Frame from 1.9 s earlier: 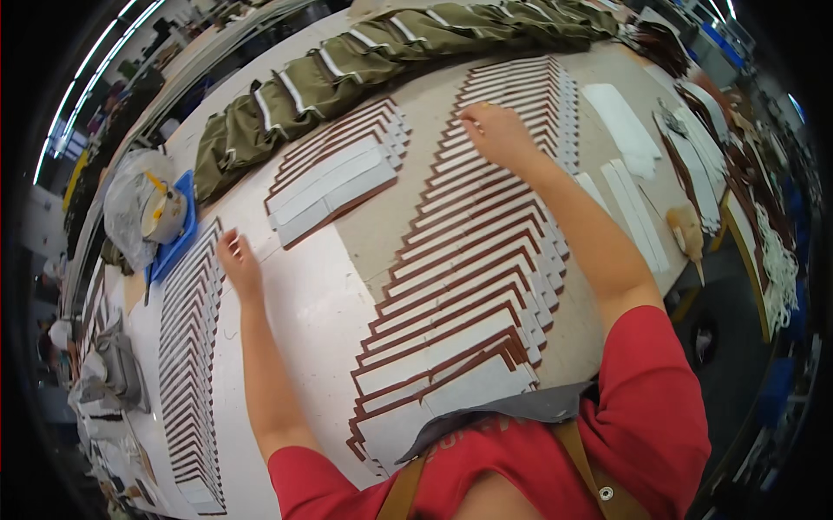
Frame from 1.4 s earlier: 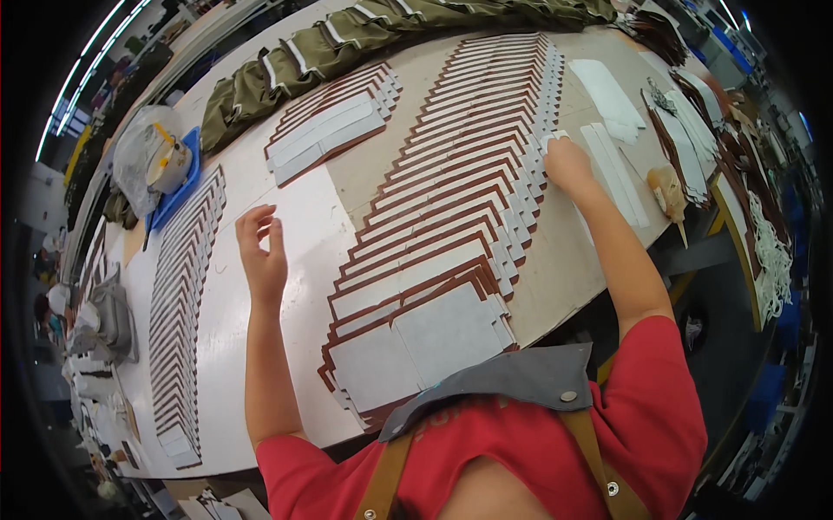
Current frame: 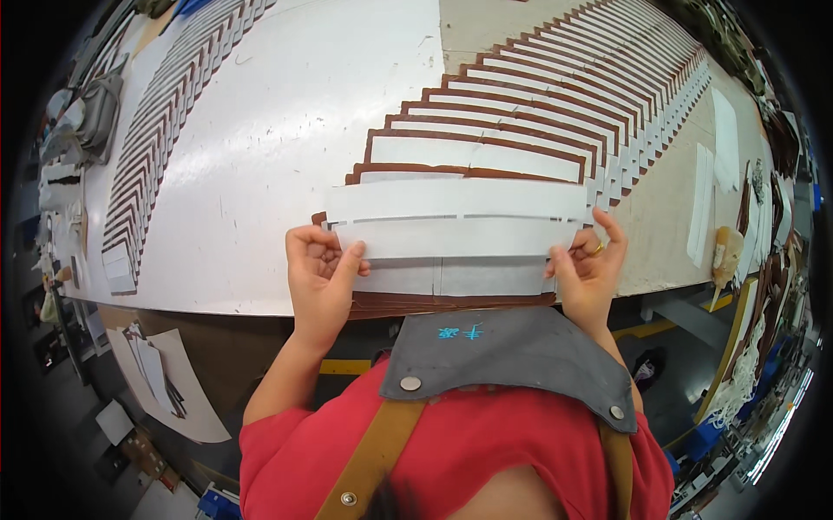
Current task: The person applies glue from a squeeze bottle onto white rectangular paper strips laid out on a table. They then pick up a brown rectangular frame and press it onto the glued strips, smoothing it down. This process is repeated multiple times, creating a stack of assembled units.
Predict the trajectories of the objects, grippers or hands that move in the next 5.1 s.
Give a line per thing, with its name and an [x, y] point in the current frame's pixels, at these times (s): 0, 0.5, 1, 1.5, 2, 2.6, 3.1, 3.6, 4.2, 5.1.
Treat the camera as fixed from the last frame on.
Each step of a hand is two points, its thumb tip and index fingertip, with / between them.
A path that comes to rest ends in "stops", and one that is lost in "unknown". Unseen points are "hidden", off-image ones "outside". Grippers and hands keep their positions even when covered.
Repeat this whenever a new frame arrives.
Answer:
white slotted paper strip: [458, 218] [448, 230] [448, 230] [448, 230] [445, 230] [443, 227] [446, 229] [442, 225] [441, 224] [446, 232]
brown-edged rectangular panel: [445, 268] [445, 268] [445, 268] [445, 268] [445, 268] [445, 268] [445, 268] [442, 247] stops
left hand: [354, 245]/[343, 233] [359, 255]/[362, 230] [361, 255]/[364, 227] [359, 253]/[362, 223] [348, 254]/[354, 225] [359, 246]/[367, 226] [423, 266]/[437, 255] [431, 267]/[445, 258] [425, 271]/[447, 257] [324, 238]/[326, 202]
right hand: [554, 251]/[589, 208] [532, 266]/[534, 236] [535, 265]/[533, 232] [534, 266]/[532, 230] [529, 265]/[527, 221] [496, 250]/[482, 220] [487, 249]/[473, 224] [464, 202]/[464, 193] [468, 230]/[461, 218] [566, 225]/[569, 181]

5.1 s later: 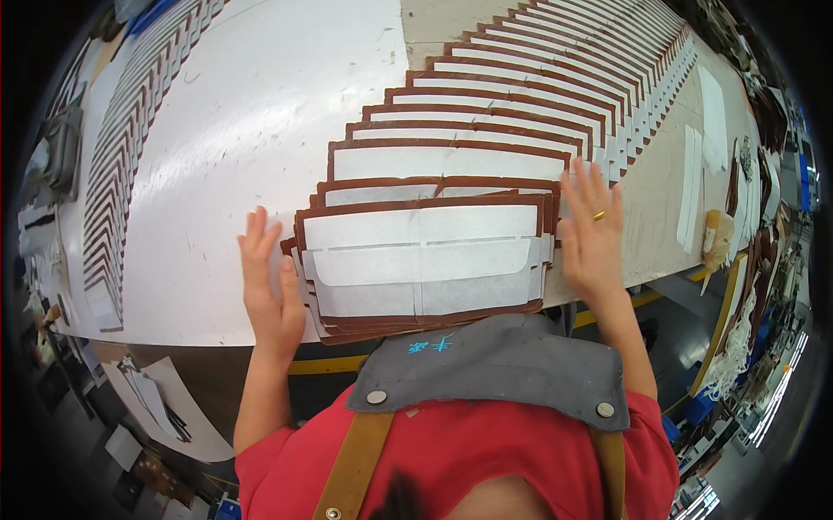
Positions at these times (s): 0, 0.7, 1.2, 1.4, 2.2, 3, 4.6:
white slotted paper strip: [423, 243] [415, 238] [371, 155] outside outside outside outside
brown-edged rectangular panel: [422, 260] [417, 256] [371, 173] [379, 3] outside outside outside
white slotted paper strip: [690, 188] [690, 188] [690, 188] [690, 188] [690, 188] [690, 188] [719, 134]
left hand: [295, 263]/[292, 225] [298, 249]/[277, 210] [248, 156]/[230, 124] [272, 4]/outside outside outside [422, 157]/[413, 110]
right hand: [551, 224]/[553, 179] [431, 204]/[433, 197] [503, 145]/[507, 135] outside outside outside [703, 146]/[691, 134]

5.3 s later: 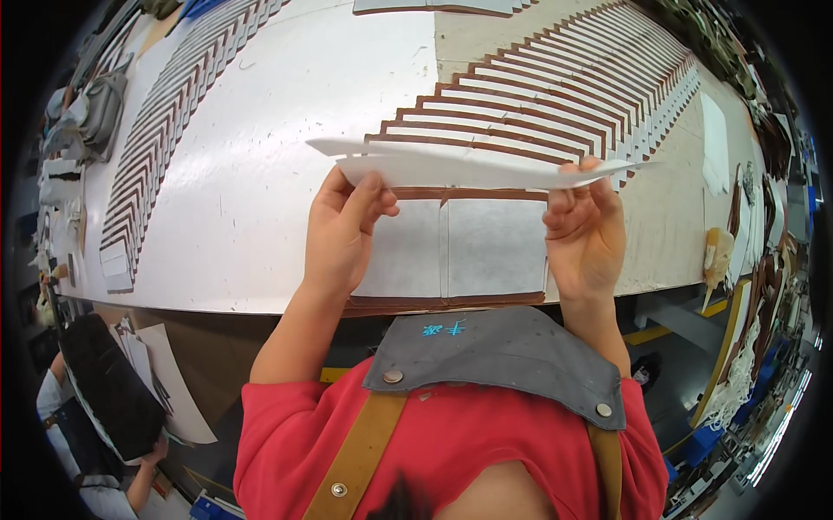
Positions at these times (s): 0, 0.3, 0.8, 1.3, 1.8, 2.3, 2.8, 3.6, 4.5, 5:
white slotted paper strip: [469, 165] [455, 222] [449, 239] [456, 239] [448, 238] [446, 238] [447, 233] [448, 234] [442, 219] [417, 85]
brown-edged rectangular panel: [445, 247] [445, 247] [445, 247] [445, 247] [445, 247] [445, 247] [446, 250] [446, 250] [440, 236] [417, 108]
left hand: [367, 177]/[373, 172] [364, 252]/[339, 248] [368, 265]/[365, 239] [371, 263]/[370, 236] [364, 264]/[365, 236] [359, 262]/[361, 237] [406, 257]/[413, 243] [407, 261]/[415, 245] [348, 210]/[322, 175] [313, 101]/[306, 85]
right hand: [597, 180]/[584, 157] [555, 241]/[579, 210] [537, 260]/[538, 235] [539, 261]/[536, 238] [536, 258]/[533, 229] [552, 248]/[545, 224] [477, 211]/[472, 194] [476, 226]/[473, 222] [488, 198]/[482, 180] [522, 102]/[528, 103]

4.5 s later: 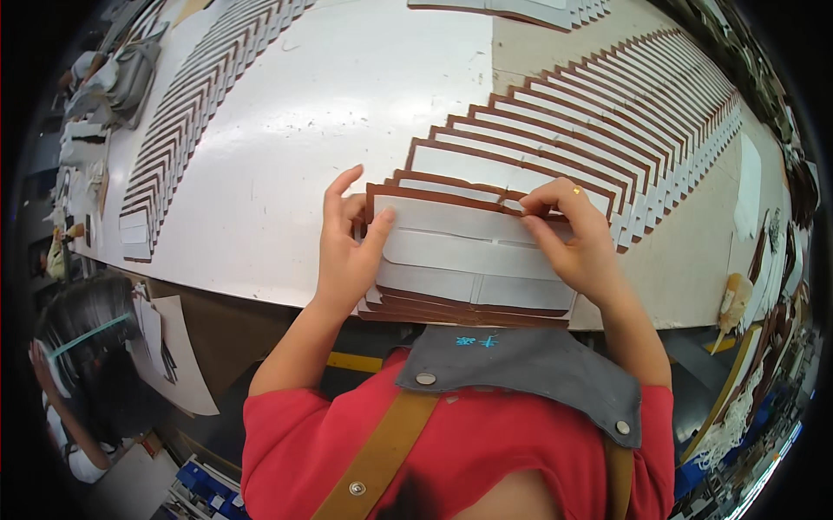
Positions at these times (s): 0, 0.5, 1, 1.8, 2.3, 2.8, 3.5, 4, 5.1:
white slotted paper strip: [487, 240] [481, 96] outside outside outside outside stops
brown-edged rectangular panel: [482, 256] [473, 120] [473, 8] outside outside [508, 4] stops
white slotted paper strip: hidden hidden hidden hidden hidden hidden [742, 163] [724, 183] [643, 216]
white slotted paper strip: hidden hidden hidden hidden hidden hidden hidden [740, 198] [693, 215]
white slotted paper strip: hidden hidden hidden hidden hidden hidden hidden [765, 230] [723, 276]
left hand: [388, 212]/[364, 172] [361, 93]/[354, 74] [375, 2]/outside outside [488, 18]/outside outside unknown
right hand: [531, 220]/[529, 202] [576, 125]/[581, 126] [559, 11]/[557, 12] [552, 5]/outside [560, 10]/[554, 1] [727, 185]/[728, 182] [733, 188]/[732, 186] [735, 216]/[732, 217] [689, 240]/[684, 234]

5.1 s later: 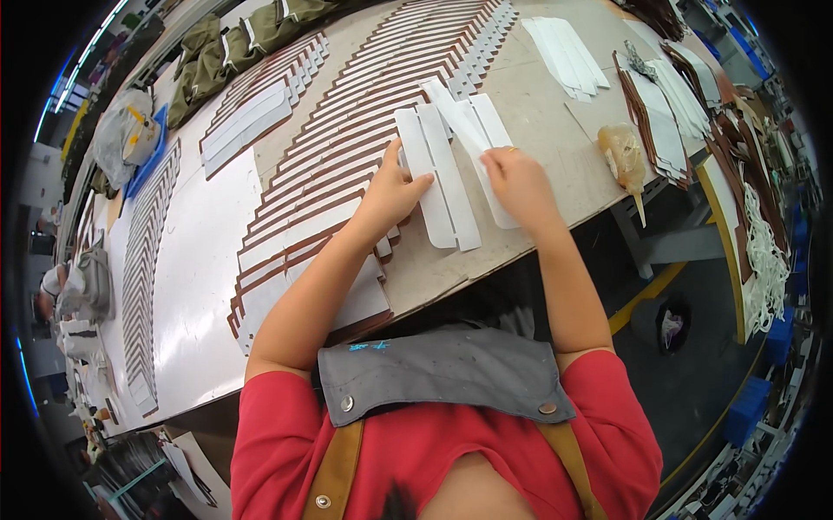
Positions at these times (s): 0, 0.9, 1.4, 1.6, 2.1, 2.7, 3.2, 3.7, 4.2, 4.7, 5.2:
white slotted paper strip: [466, 134] [493, 159] stops
white slotted paper strip: [497, 149] [513, 137] stops
glue squeeze bottle: [623, 159] [624, 155] [530, 72] [476, 58] [462, 58] [483, 113] [513, 132] [471, 57] [487, 106] [517, 187] [527, 99]
left hand: [428, 178]/[399, 146] [415, 173]/[417, 163] [413, 176]/[413, 162] [412, 178]/[412, 159] unknown
right hand: [495, 154]/[494, 154] [618, 151]/[635, 153] [554, 62]/[531, 68] [483, 48]/[479, 56] [465, 50]/[467, 56] [483, 103]/[489, 106] [528, 114]/[501, 121] [470, 50]/[473, 54] [486, 98]/[490, 101] [505, 225]/[516, 154] [528, 121]/[530, 97]

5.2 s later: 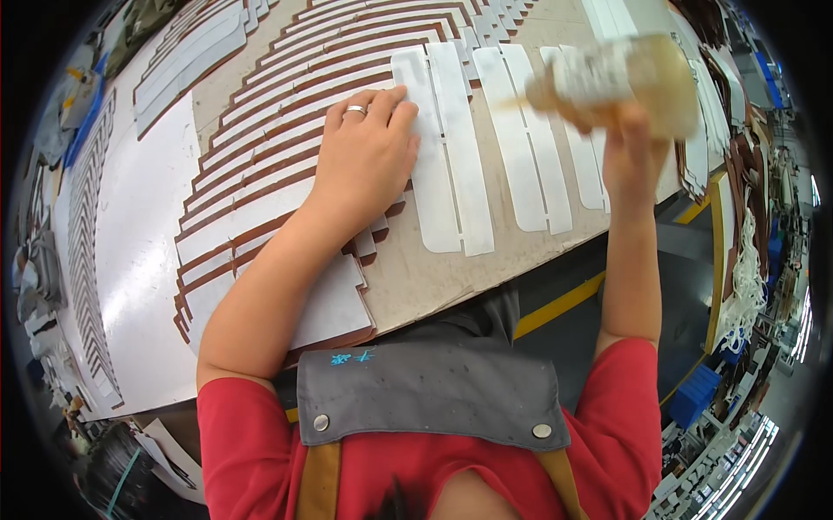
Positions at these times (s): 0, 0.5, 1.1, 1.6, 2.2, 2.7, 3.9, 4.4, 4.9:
glue squeeze bottle: [612, 86] [531, 5] [557, 53] [573, 157] [590, 23] [584, 33] [592, 16] [598, 56] [636, 176]
left hand: [409, 137]/[409, 112] [409, 140]/[407, 117] [406, 139]/[409, 115] [405, 137]/[406, 113] [435, 151]/[440, 125] [489, 200]/[498, 174] [480, 193]/[494, 177] stops
right hand: [614, 121]/[607, 79] outside [561, 47]/[553, 45] [588, 154]/[567, 134] [599, 18]/[582, 19] [591, 24]/[579, 28] [593, 9]/[583, 8] [604, 47]/[591, 44] [626, 205]/[639, 145]

